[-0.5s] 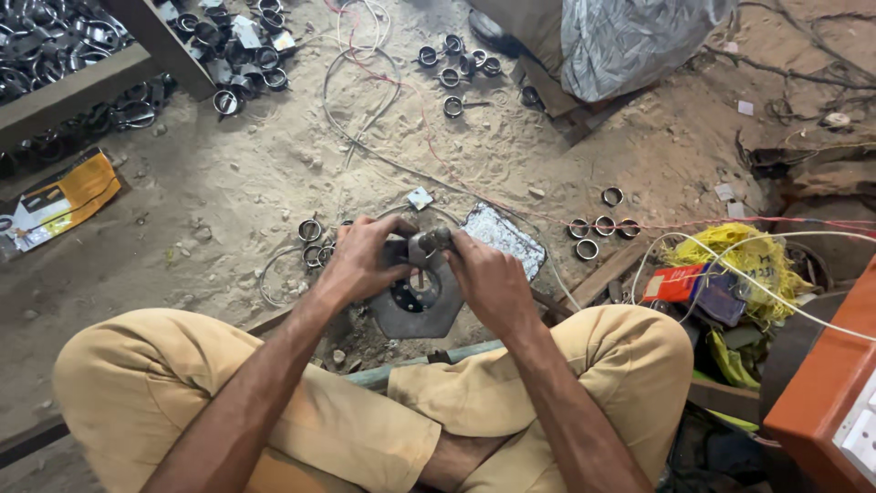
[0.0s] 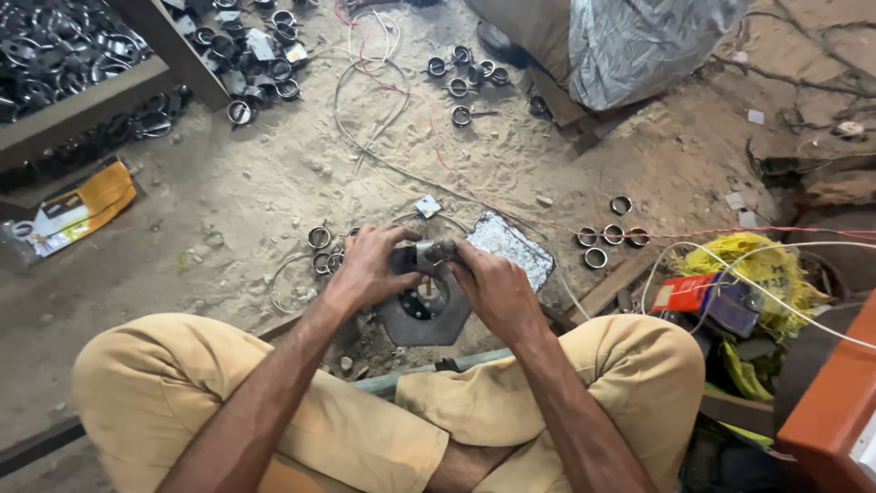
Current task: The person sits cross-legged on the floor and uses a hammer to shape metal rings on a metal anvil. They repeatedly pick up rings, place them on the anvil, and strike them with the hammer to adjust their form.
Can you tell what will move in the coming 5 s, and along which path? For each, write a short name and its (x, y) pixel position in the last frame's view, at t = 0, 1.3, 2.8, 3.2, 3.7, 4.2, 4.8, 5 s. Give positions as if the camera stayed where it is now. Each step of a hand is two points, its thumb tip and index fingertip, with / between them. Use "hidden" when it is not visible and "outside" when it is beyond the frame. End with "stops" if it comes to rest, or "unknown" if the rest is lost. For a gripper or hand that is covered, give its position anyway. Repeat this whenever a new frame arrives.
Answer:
hammer: (441, 252) (439, 252) (442, 248) (440, 250) (450, 239) (479, 217) (460, 225) (445, 233)
right hand: (449, 266)/(452, 242) (444, 267)/(450, 246) (445, 263)/(449, 246) (446, 265)/(449, 241) (459, 256)/(460, 228) (483, 230)/(496, 200) (470, 237)/(470, 208) (459, 240)/(455, 211)

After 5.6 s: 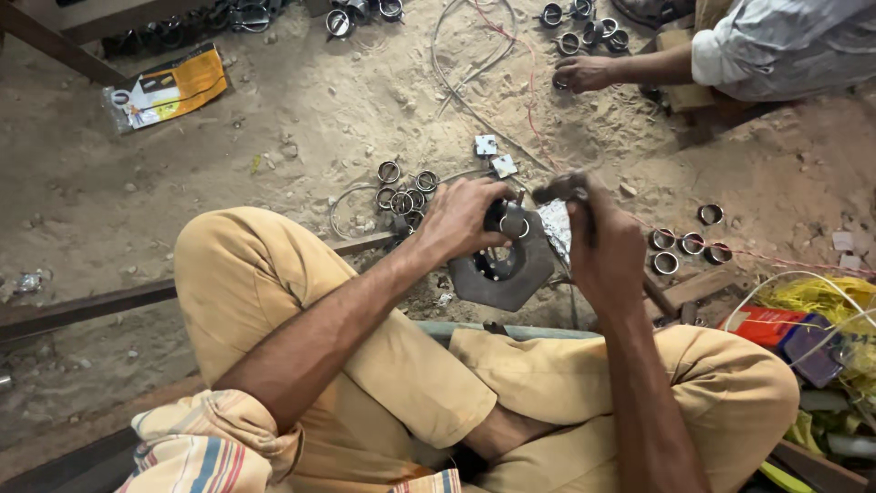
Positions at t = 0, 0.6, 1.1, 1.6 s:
hammer: (565, 189) (558, 197) (548, 204) (540, 206)
right hand: (575, 204)/(577, 183) (570, 210)/(573, 185) (563, 219)/(560, 187) (553, 223)/(556, 195)

